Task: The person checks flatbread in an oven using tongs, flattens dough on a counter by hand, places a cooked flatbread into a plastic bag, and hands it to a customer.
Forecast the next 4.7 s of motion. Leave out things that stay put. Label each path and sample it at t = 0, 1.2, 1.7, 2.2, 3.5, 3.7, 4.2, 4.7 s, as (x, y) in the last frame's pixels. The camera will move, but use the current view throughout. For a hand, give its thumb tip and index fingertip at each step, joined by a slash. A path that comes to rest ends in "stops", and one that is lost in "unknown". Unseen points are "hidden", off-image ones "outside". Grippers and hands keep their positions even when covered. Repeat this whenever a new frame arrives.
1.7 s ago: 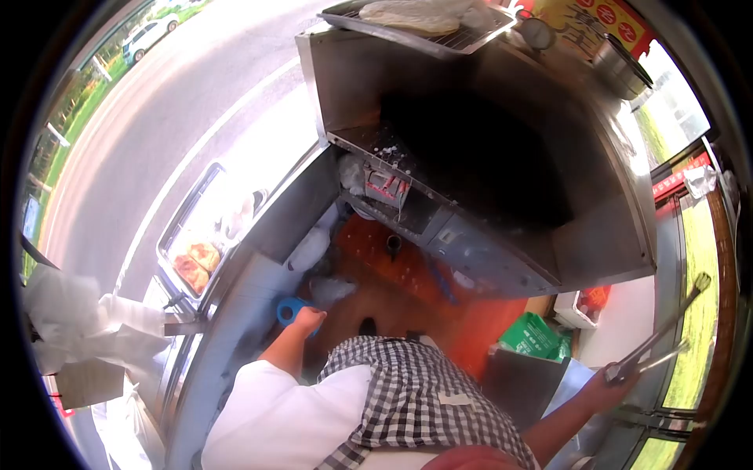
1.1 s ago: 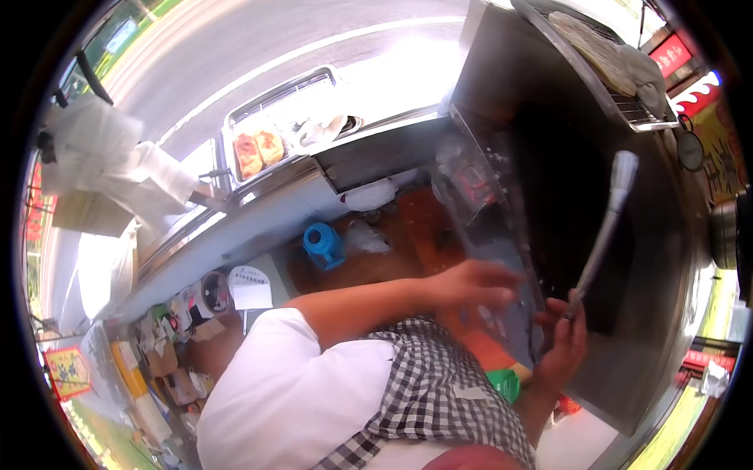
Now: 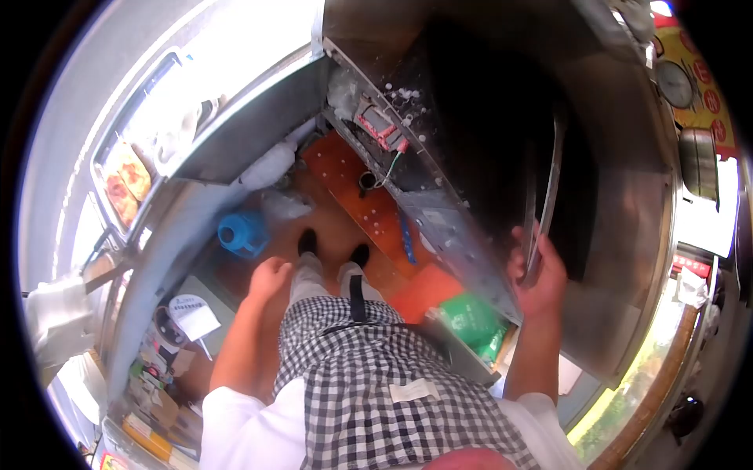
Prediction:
metal tongs: (546, 194) (520, 72) (507, 204) (559, 247) hidden hidden (700, 146) (695, 215)
round golden flatbread: hidden hidden (493, 89) (572, 135) hidden hidden hidden hidden
left hand: (289, 267)/(284, 265) (266, 310)/(268, 314) (261, 291)/(264, 296) (263, 241)/(264, 247) (249, 265)/(251, 272) stops
right hand: (546, 235)/(531, 227) (527, 80)/(517, 80) (517, 247)/(506, 231) (547, 315)/(545, 286) unknown

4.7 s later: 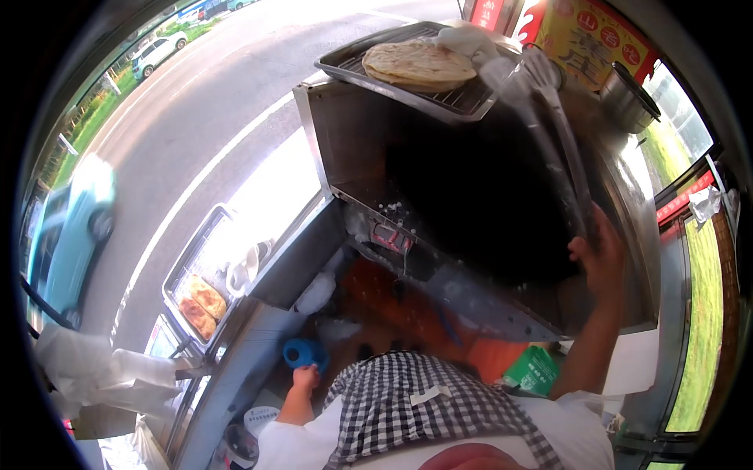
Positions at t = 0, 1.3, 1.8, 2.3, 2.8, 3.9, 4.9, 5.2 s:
metal tongs: (564, 153) (459, 172) (472, 210) (497, 255) (587, 184) (573, 153) (496, 233) (481, 217)
round golden flatbread: hidden hidden (435, 158) (463, 194) (562, 95) (418, 57) stops
left hand: (315, 364)/(316, 369) (338, 407)/(341, 412) (323, 390)/(326, 394) (321, 351)/(322, 355) (328, 354)/(329, 358) (316, 364)/(318, 369) (339, 392)/(341, 396) (350, 405)/(353, 408)
right hand: (574, 237)/(587, 202) (468, 176)/(460, 184) (485, 228)/(478, 230) (515, 289)/(505, 287) (588, 262)/(592, 244) (575, 247)/(599, 213) (518, 270)/(499, 275) (503, 238)/(488, 245)

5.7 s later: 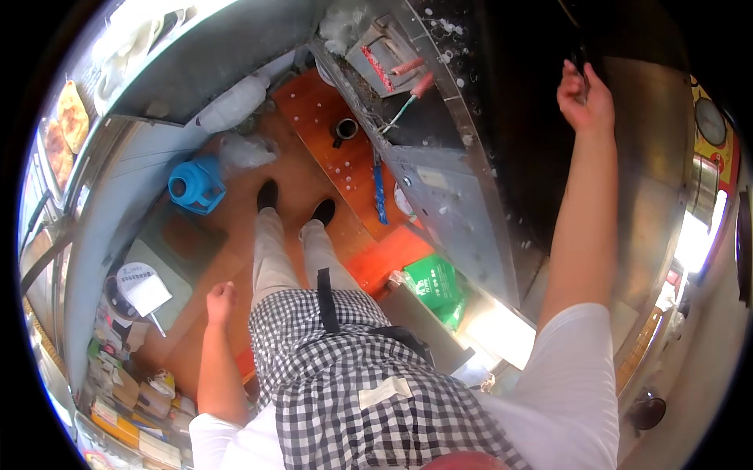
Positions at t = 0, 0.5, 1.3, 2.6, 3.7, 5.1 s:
metal tongs: (578, 47) (543, 190) (693, 271) (662, 290) (459, 397) (451, 391)
left hand: (230, 282)/(233, 287) (215, 258)/(218, 265) (229, 218)/(228, 224) (195, 206)/(194, 215) (270, 236)/(265, 226) (392, 428)/(389, 420)
right hand: (584, 66)/(568, 63) (560, 252)/(540, 242) (656, 350)/(663, 334) (607, 378)/(629, 369) (449, 397)/(439, 399) (358, 456)/(352, 444)

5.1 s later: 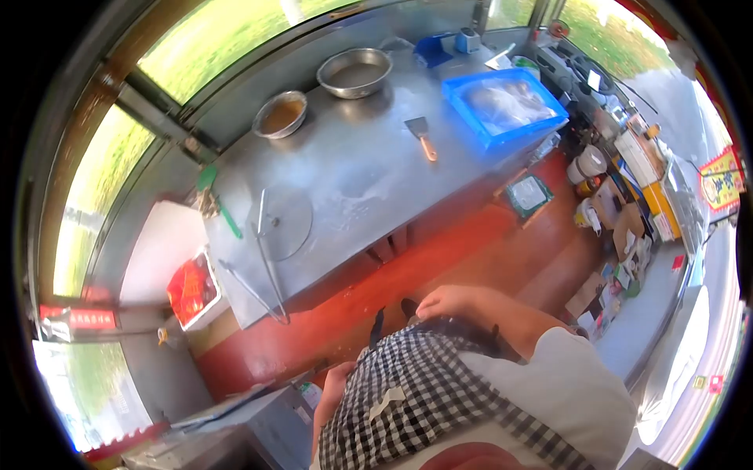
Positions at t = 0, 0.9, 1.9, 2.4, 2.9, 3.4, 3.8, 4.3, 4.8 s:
translucent plastic sheet: (508, 106) (508, 106) (508, 106) (508, 106) (508, 106) (508, 106) (509, 106) (515, 103) (530, 93)
left hand: (364, 373)/(364, 366) (410, 290)/(410, 289) (473, 164)/(467, 169) (451, 220)/(448, 223) (491, 169)/(487, 171) (491, 137)/(493, 145) (480, 153)/(474, 158) (446, 137)/(440, 140) (437, 128)/(420, 126)
right hand: (421, 317)/(421, 315) (487, 264)/(484, 274) (534, 193)/(528, 196) (532, 148)/(526, 152) (565, 157)/(564, 161) (539, 109)/(537, 111) (493, 122)/(488, 115) (541, 88)/(538, 88) (549, 77)/(552, 71)

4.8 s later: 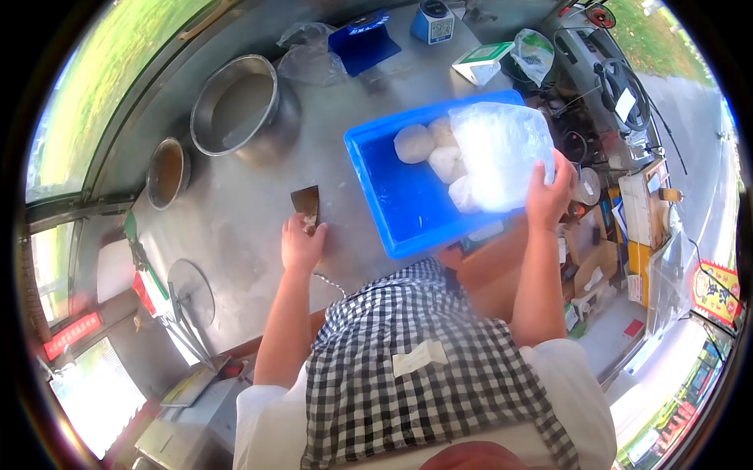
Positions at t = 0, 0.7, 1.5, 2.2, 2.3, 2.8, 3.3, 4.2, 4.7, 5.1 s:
wooden-handled metal scraper: (308, 214) (318, 197) (334, 125) (346, 111) (343, 109) (375, 113) (417, 126) (440, 159) (464, 139) (461, 124)
left hand: (322, 227)/(301, 217) (314, 204)/(315, 194) (239, 94)/(234, 93) (244, 103)/(241, 106) (235, 98)/(234, 102) (184, 89)/(210, 62) (233, 175)/(285, 128) (403, 132)/(405, 138) (412, 145)/(414, 134) (422, 156)/(433, 139)
right hand: (540, 163)/(553, 153) (420, 171)/(417, 165) (355, 147)/(354, 151) (367, 124)/(364, 129) (366, 122)/(363, 127) (397, 130)/(390, 134) (439, 142)/(430, 145) (481, 158)/(468, 156) (491, 147)/(485, 145) (480, 130)/(482, 125)

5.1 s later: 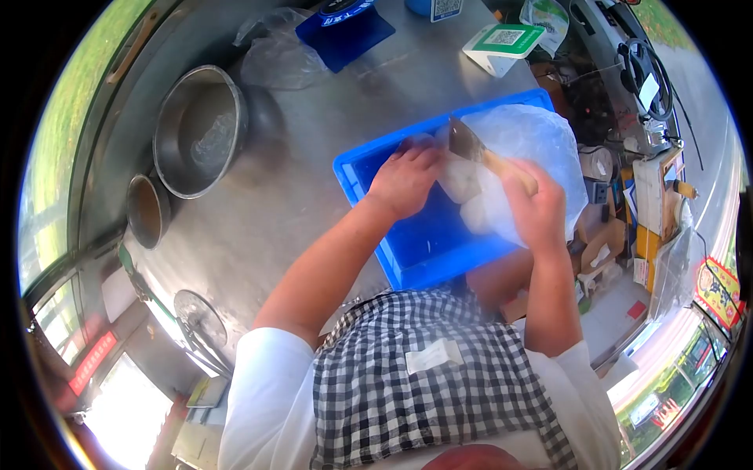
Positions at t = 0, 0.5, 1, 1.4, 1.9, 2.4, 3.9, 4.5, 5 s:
wooden-handled metal scraper: (482, 154) (476, 157) (459, 151) (454, 146) (452, 140) (455, 140) (452, 185) (450, 182) (463, 190)
left hand: (430, 181)/(443, 159) (414, 181)/(432, 159) (404, 190)/(413, 164) (403, 189)/(407, 167) (406, 190)/(410, 167) (409, 193)/(419, 165) (408, 194)/(414, 167) (407, 192)/(413, 165) (408, 192)/(414, 159)
right hand: (509, 177)/(511, 163) (504, 175)/(506, 162) (476, 159)/(481, 147) (469, 152)/(474, 143) (465, 132)/(469, 128) (461, 133)/(462, 134) (460, 187)/(468, 188) (463, 178)/(462, 176) (491, 197)/(486, 191)

